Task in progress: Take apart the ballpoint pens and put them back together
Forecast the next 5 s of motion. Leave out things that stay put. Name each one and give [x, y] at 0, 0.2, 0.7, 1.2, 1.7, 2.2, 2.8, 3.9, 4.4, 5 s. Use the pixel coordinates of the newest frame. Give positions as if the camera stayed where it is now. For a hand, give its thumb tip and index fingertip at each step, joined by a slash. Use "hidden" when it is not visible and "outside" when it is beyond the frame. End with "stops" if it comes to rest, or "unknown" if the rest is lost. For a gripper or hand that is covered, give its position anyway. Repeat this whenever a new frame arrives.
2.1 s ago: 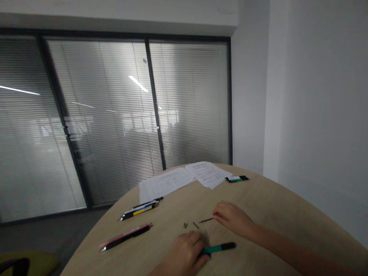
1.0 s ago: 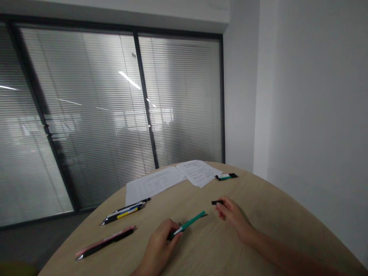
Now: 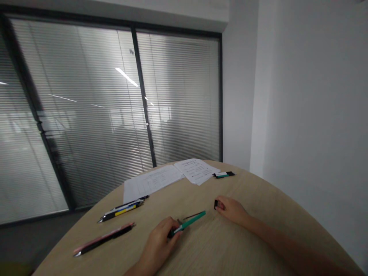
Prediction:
green pen barrel: [187, 224] [188, 224] [190, 227] [184, 230] [184, 230] [186, 231] [186, 230] [189, 237] [186, 240] [187, 242]
small white plastic pen piece: hidden hidden hidden [200, 229] [200, 229] hidden hidden [221, 202] stops
left hand: [178, 232]/[179, 233] [178, 232]/[179, 234] [179, 234]/[181, 236] [177, 230]/[178, 234] [177, 231]/[180, 233] [179, 231]/[181, 233] [177, 232]/[180, 233] [182, 238]/[180, 243] [173, 245]/[176, 246] [175, 249]/[176, 246]
right hand: [219, 209]/[217, 207] [218, 209]/[218, 209] [218, 209]/[213, 198] [218, 207]/[213, 196] [212, 222]/[205, 221] [207, 229]/[205, 231] [213, 223]/[215, 225] [223, 199]/[221, 200] [224, 203]/[221, 203] [223, 202]/[220, 201]

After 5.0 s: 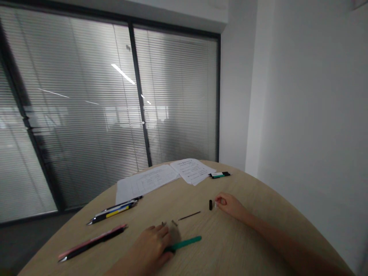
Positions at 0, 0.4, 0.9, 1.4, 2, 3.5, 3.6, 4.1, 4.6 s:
green pen barrel: [182, 245] [183, 243] [179, 226] [182, 226] [182, 228] [184, 230] [181, 228] [172, 218] [171, 222]
small white plastic pen piece: [215, 204] [215, 205] [211, 210] [203, 219] [202, 222] hidden hidden hidden hidden
left hand: [169, 252]/[170, 249] [172, 253]/[173, 248] [172, 228]/[173, 228] [175, 230]/[176, 230] [174, 230]/[177, 231] [179, 239]/[179, 239] [178, 235]/[178, 236] [176, 226]/[175, 226] [173, 228]/[175, 229]
right hand: [219, 203]/[215, 202] [218, 205]/[215, 205] [213, 209]/[206, 208] [209, 220]/[201, 219] [207, 223]/[202, 222] [219, 202]/[213, 195] [219, 201]/[214, 192] [207, 220]/[198, 209] [204, 225]/[200, 227]

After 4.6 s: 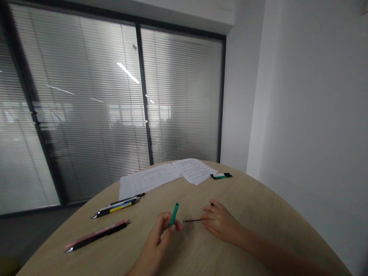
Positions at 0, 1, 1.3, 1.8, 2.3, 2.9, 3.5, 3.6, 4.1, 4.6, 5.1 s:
green pen barrel: [173, 219] [187, 248] [187, 247] [182, 230] [184, 232] [188, 238] [166, 209] [163, 208] [167, 217] [170, 219] [176, 223]
thin ink refill: [194, 220] [201, 244] [206, 234] [217, 211] [219, 212] [212, 221] [169, 190] [166, 187] [168, 199] [171, 202] [179, 207]
small metal spring: [176, 221] [176, 221] [176, 221] [176, 221] [176, 221] [176, 221] [176, 221] [176, 221] [176, 221] [181, 211] [187, 199]
left hand: [176, 224]/[177, 226] [178, 249]/[186, 245] [179, 249]/[185, 245] [176, 238]/[181, 235] [178, 239]/[182, 236] [180, 246]/[186, 244] [168, 216]/[168, 219] [166, 215]/[165, 216] [169, 225]/[168, 228] [172, 228]/[172, 227] [176, 232]/[174, 231]
right hand: [205, 224]/[201, 226] [209, 240]/[208, 245] [212, 236]/[205, 238] [214, 214]/[210, 219] [217, 214]/[213, 217] [209, 227]/[205, 230] [204, 237]/[195, 231] [203, 238]/[194, 235] [192, 235]/[184, 232] [178, 223]/[173, 227] [189, 196]/[186, 193]

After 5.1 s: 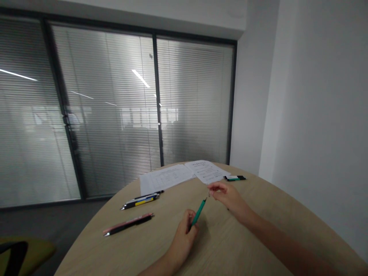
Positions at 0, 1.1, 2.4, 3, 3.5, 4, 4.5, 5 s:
black pen grip sleeve: [229, 204] [229, 204] [229, 204] [222, 191] [219, 196] [217, 200] [219, 204] [217, 203]
right hand: [209, 192]/[206, 189] [214, 193]/[210, 192] [221, 201]/[212, 188] [223, 196]/[217, 194] [219, 202]/[213, 199] [219, 206]/[211, 204] [220, 210]/[213, 207] [217, 210]/[211, 208]

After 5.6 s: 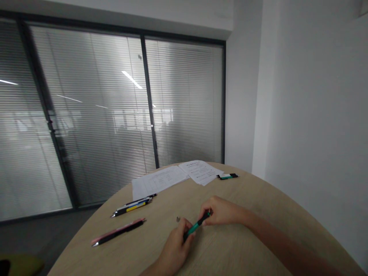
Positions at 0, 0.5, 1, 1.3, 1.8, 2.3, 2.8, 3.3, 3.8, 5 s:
green pen barrel: [192, 229] [183, 219] [158, 206] [169, 208] [178, 217] [178, 220] [178, 219] [180, 220] [182, 220] [182, 222]
black pen grip sleeve: [204, 219] [188, 206] [158, 195] [174, 197] [186, 209] [187, 212] [187, 212] [189, 213] stops
silver cone pen tip: [178, 219] [178, 219] [178, 219] [184, 210] [196, 191] [197, 199] [198, 199] [198, 202] [199, 204] [197, 207]
left hand: [193, 233]/[192, 235] [186, 221]/[184, 224] [162, 207]/[162, 209] [171, 212]/[172, 209] [176, 224]/[181, 212] [175, 226]/[181, 214] [175, 226]/[181, 213] [176, 226]/[182, 214] [182, 223]/[185, 222] [183, 223]/[185, 224]
right hand: [205, 224]/[198, 223] [210, 204]/[201, 183] [180, 226]/[173, 221] [186, 223]/[179, 222] [199, 195]/[192, 186] [201, 202]/[193, 200] [203, 202]/[195, 200] [202, 205]/[195, 205] [202, 208]/[195, 209] [203, 209]/[194, 210]

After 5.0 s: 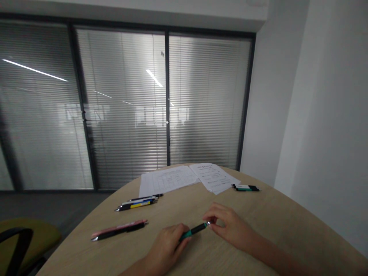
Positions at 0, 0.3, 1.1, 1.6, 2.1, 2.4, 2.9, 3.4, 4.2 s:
green pen barrel: [187, 235] [188, 235] [187, 231] [187, 232] [187, 234] [187, 235] [188, 236] [192, 242] [188, 234]
black pen grip sleeve: [198, 228] [198, 229] [197, 226] [197, 227] [197, 229] [197, 229] [198, 232] [202, 240] [198, 229]
silver cone pen tip: [208, 224] [208, 224] [206, 221] [206, 222] [207, 224] [207, 226] [207, 229] [212, 239] [207, 226]
right hand: [214, 225]/[203, 225] [213, 225]/[203, 225] [212, 223]/[203, 222] [211, 224]/[203, 221] [211, 226]/[202, 224] [211, 228]/[202, 227] [209, 231]/[202, 227] [204, 229]/[198, 233] [209, 231]/[205, 229]

